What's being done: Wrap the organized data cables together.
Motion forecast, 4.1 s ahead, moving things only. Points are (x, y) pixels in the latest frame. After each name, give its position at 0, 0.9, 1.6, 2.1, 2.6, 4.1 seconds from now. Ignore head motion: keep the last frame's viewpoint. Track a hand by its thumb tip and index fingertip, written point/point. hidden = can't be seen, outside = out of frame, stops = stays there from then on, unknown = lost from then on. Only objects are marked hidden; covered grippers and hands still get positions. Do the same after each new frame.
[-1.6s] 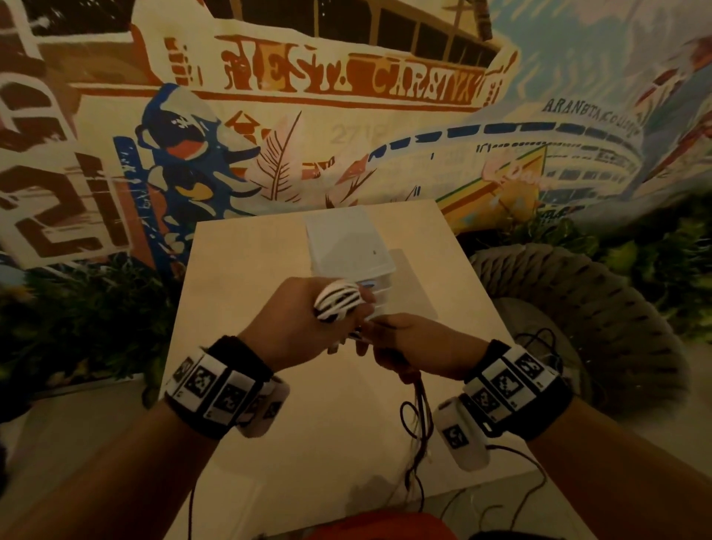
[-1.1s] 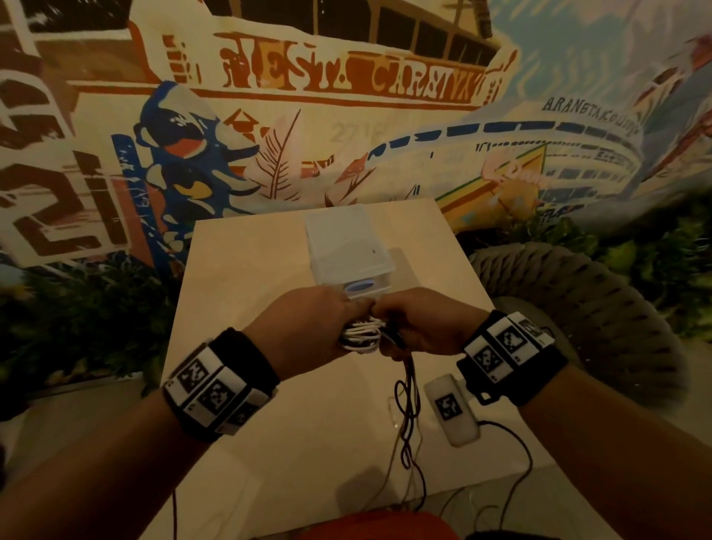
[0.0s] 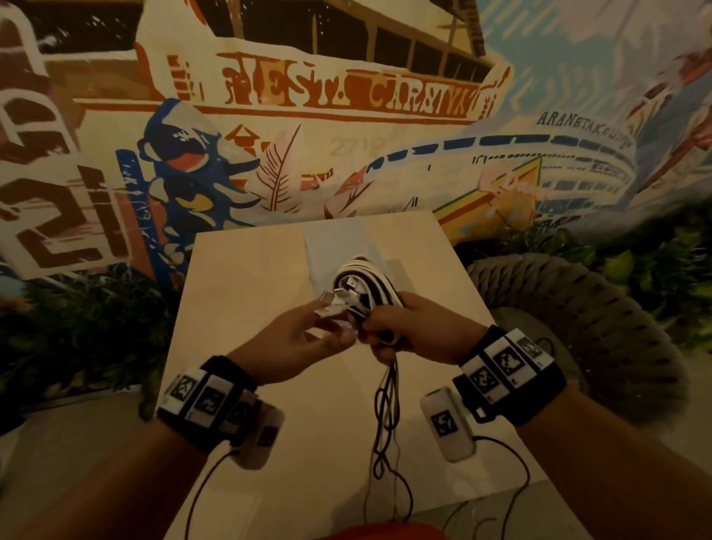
bundle of black and white data cables: (365, 298) (314, 296) (294, 280) (302, 262) (290, 269) (285, 260)
left hand: (361, 328)/(364, 314) (344, 276)/(341, 302) (322, 259)/(318, 285) (333, 246)/(332, 267) (319, 256)/(318, 266) (320, 243)/(319, 256)
right hand: (359, 321)/(356, 328) (343, 360)/(364, 386) (476, 276)/(464, 285) (356, 367)/(344, 385) (387, 354)/(385, 354) (344, 372)/(346, 370)

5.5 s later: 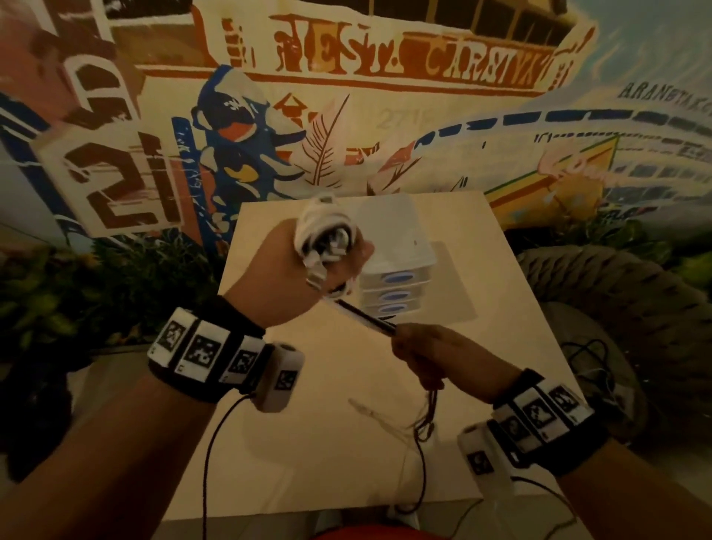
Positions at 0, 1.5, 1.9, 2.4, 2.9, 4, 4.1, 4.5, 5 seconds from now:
bundle of black and white data cables: (329, 247) (392, 296) (372, 287) (348, 280) (383, 317) (390, 331) (387, 332) (385, 340) (395, 291)
left hand: (366, 253)/(351, 244) (381, 328)/(366, 243) (411, 294)/(414, 300) (372, 295)/(365, 299) (389, 320)/(385, 311) (377, 337)/(379, 330) (380, 340)/(384, 320) (381, 349)/(393, 321) (410, 316)/(420, 314)
right hand: (390, 326)/(407, 358) (388, 323)/(399, 337) (362, 333)/(356, 323) (398, 320)/(396, 352) (398, 262)/(390, 333) (383, 356)/(388, 362) (386, 355)/(392, 361) (375, 361)/(380, 363) (381, 317)/(374, 323)

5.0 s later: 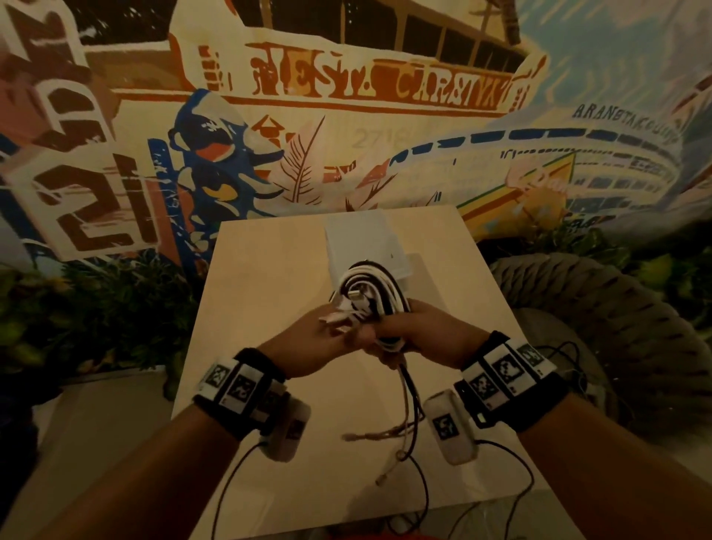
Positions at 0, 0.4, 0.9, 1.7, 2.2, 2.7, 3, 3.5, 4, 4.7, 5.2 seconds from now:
bundle of black and white data cables: (370, 303) (325, 268) (338, 281) (367, 328) (364, 338) (358, 303) (344, 295) (325, 284) (377, 344) (378, 345) (372, 343)
left hand: (384, 325)/(394, 324) (364, 264)/(366, 263) (340, 302)/(350, 291) (362, 333)/(351, 329) (367, 343)/(351, 346) (366, 308)/(371, 292) (373, 292)/(379, 281) (346, 277)/(342, 294) (371, 357)/(383, 314) (367, 366)/(363, 359) (353, 360)/(365, 320)
right hand: (358, 329)/(352, 335) (339, 346)/(342, 359) (373, 322)/(375, 347) (350, 363)/(351, 355) (353, 369)/(356, 363) (361, 330)/(372, 342) (340, 328)/(326, 304) (354, 328)/(351, 351) (379, 309)/(360, 328) (366, 367)/(369, 366) (371, 359)/(367, 363)

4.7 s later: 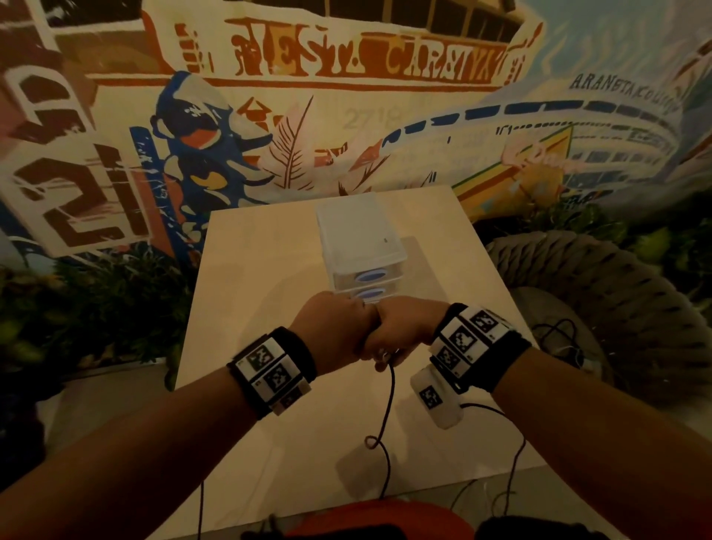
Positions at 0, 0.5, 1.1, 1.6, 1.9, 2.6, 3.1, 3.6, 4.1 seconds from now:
bundle of black and white data cables: (373, 332) (366, 330) (364, 329) (376, 278) (359, 282) (357, 289) (367, 310) (364, 325) (377, 276)
left hand: (363, 353)/(357, 346) (348, 348)/(359, 307) (361, 346)/(363, 315) (368, 312)/(366, 272) (391, 295)/(404, 268) (362, 296)/(356, 286) (358, 312)/(357, 305) (356, 322)/(347, 326) (367, 315)/(367, 275)
right hand: (361, 355)/(364, 353) (366, 346)/(362, 350) (356, 348)/(366, 348) (367, 303)/(367, 304) (351, 316)/(348, 285) (380, 276)/(355, 317) (350, 342)/(355, 334) (354, 353)/(361, 345) (373, 309)/(372, 306)

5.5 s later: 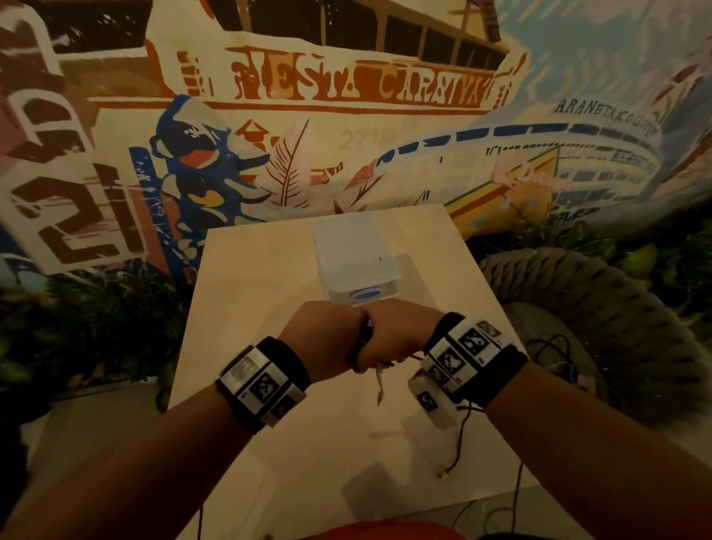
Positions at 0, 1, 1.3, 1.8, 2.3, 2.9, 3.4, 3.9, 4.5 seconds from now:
bundle of black and white data cables: (363, 340) (349, 307) (346, 301) (339, 308) (365, 347) (361, 339) (366, 345) (362, 333) (340, 315)
left hand: (364, 340)/(349, 343) (382, 334)/(393, 288) (382, 311)/(392, 291) (358, 325)/(365, 299) (367, 353)/(381, 321) (351, 340)/(358, 327) (353, 338)/(350, 345) (372, 363)/(372, 312) (371, 339)/(368, 281)
right hand: (353, 368)/(359, 355) (354, 348)/(337, 332) (348, 344)/(330, 324) (358, 338)/(358, 353) (372, 331)/(355, 346) (347, 369)/(348, 357) (357, 371)/(359, 363) (364, 362)/(355, 339) (345, 351)/(331, 329)

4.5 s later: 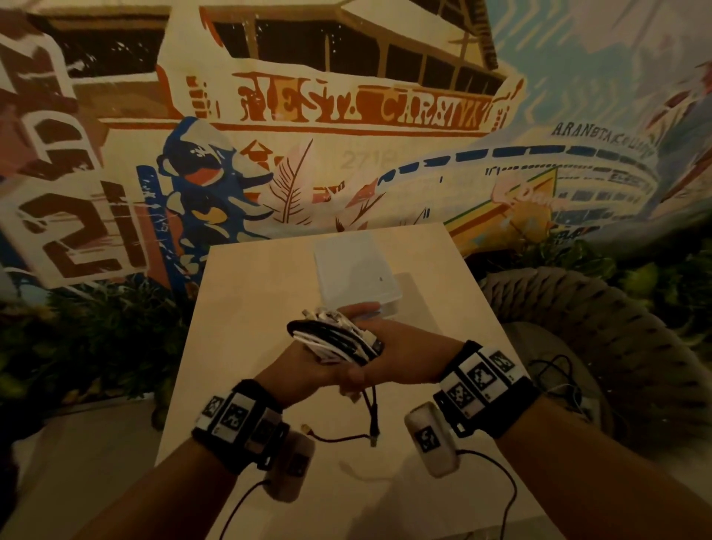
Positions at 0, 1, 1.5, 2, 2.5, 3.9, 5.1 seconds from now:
bundle of black and white data cables: (339, 340) (350, 341) (367, 368) (362, 373) (356, 346) (350, 326) (349, 357)
left hand: (371, 366)/(368, 305) (360, 362)/(365, 346) (364, 376)/(363, 360) (363, 374)/(362, 364) (360, 381)/(353, 296) (376, 328)/(381, 307) (367, 373)/(367, 340)
right hand: (344, 376)/(330, 353) (368, 356)/(365, 379) (350, 403)/(347, 387) (345, 409)/(350, 399) (364, 386)/(360, 375) (339, 371)/(328, 353) (377, 365)/(373, 373)

